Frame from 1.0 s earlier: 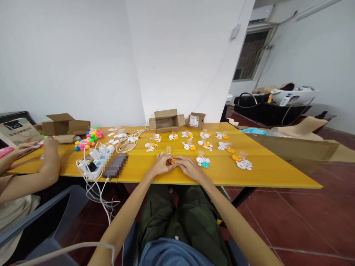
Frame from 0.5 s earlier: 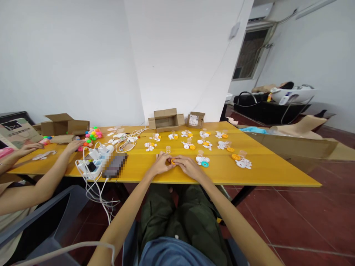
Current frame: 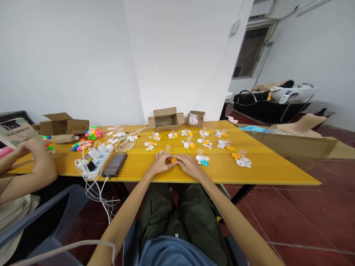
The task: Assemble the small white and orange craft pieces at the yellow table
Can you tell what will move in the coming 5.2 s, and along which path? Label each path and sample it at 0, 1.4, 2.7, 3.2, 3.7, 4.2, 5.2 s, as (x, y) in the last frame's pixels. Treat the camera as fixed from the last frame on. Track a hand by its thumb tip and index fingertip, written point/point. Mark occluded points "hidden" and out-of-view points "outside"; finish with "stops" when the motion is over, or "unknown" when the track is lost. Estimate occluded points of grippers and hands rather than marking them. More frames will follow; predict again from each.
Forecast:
right hand: (176, 161)/(168, 158) (174, 160)/(169, 157) (174, 162)/(168, 158) (174, 163)/(168, 158) (174, 164)/(168, 159) (175, 162)/(169, 158) (176, 159)/(176, 160)

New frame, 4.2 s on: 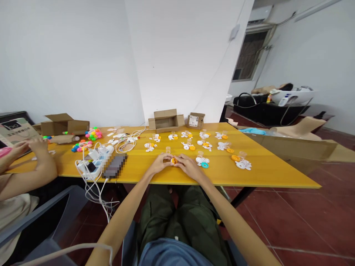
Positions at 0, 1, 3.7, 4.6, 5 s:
orange plastic disc: (173, 160) (174, 161) (175, 162) (174, 161) (180, 156)
left hand: (174, 165)/(174, 160) (176, 165)/(174, 162) (175, 166)/(174, 162) (165, 159)/(167, 157) (166, 156)/(166, 157)
right hand: (175, 163)/(169, 160) (176, 161)/(176, 162) outside (172, 165)/(169, 159) (177, 158)/(175, 155)

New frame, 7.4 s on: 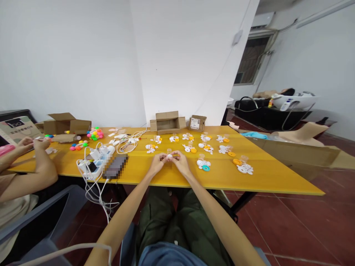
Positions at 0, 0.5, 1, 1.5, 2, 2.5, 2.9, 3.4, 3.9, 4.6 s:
left hand: (171, 158)/(170, 159) (171, 158)/(170, 159) (171, 158)/(170, 160) (170, 158)/(169, 160) (170, 157)/(169, 160) (170, 156)/(169, 159) (164, 156)/(165, 154) (164, 160)/(167, 159) (166, 157)/(166, 158) (169, 157)/(166, 158)

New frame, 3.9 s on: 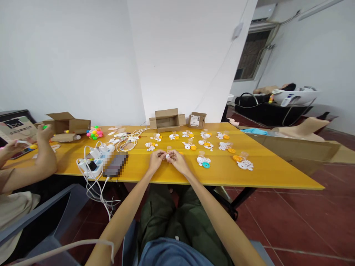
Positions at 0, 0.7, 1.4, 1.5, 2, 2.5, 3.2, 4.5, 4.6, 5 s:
right hand: (165, 159)/(166, 156) (167, 160)/(166, 157) (166, 156)/(166, 156) (165, 156)/(165, 156) (165, 157)/(164, 157) (167, 152)/(169, 157) (167, 153)/(169, 158) (170, 157)/(168, 158) stops

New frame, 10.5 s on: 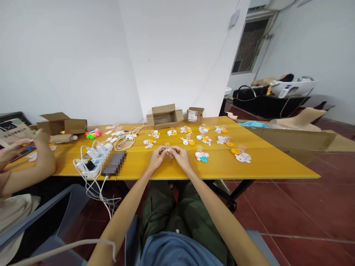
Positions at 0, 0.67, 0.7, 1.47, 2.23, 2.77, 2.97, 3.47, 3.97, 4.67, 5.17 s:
orange plastic disc: hidden hidden hidden (177, 151) (169, 155) stops
small white plastic piece: (168, 149) (167, 149) (167, 149) (184, 147) (173, 150) (171, 152) (171, 152) (170, 152) hidden hidden hidden
left hand: (169, 150)/(169, 150) (168, 150)/(170, 150) (168, 150)/(169, 150) (171, 157)/(170, 151) (172, 158)/(169, 154) stops
right hand: (168, 149)/(166, 151) (168, 148)/(167, 152) (169, 148)/(168, 151) (178, 147)/(178, 149) (170, 151)/(170, 152) (170, 152)/(167, 152) (169, 153)/(166, 152) (169, 152)/(165, 152) stops

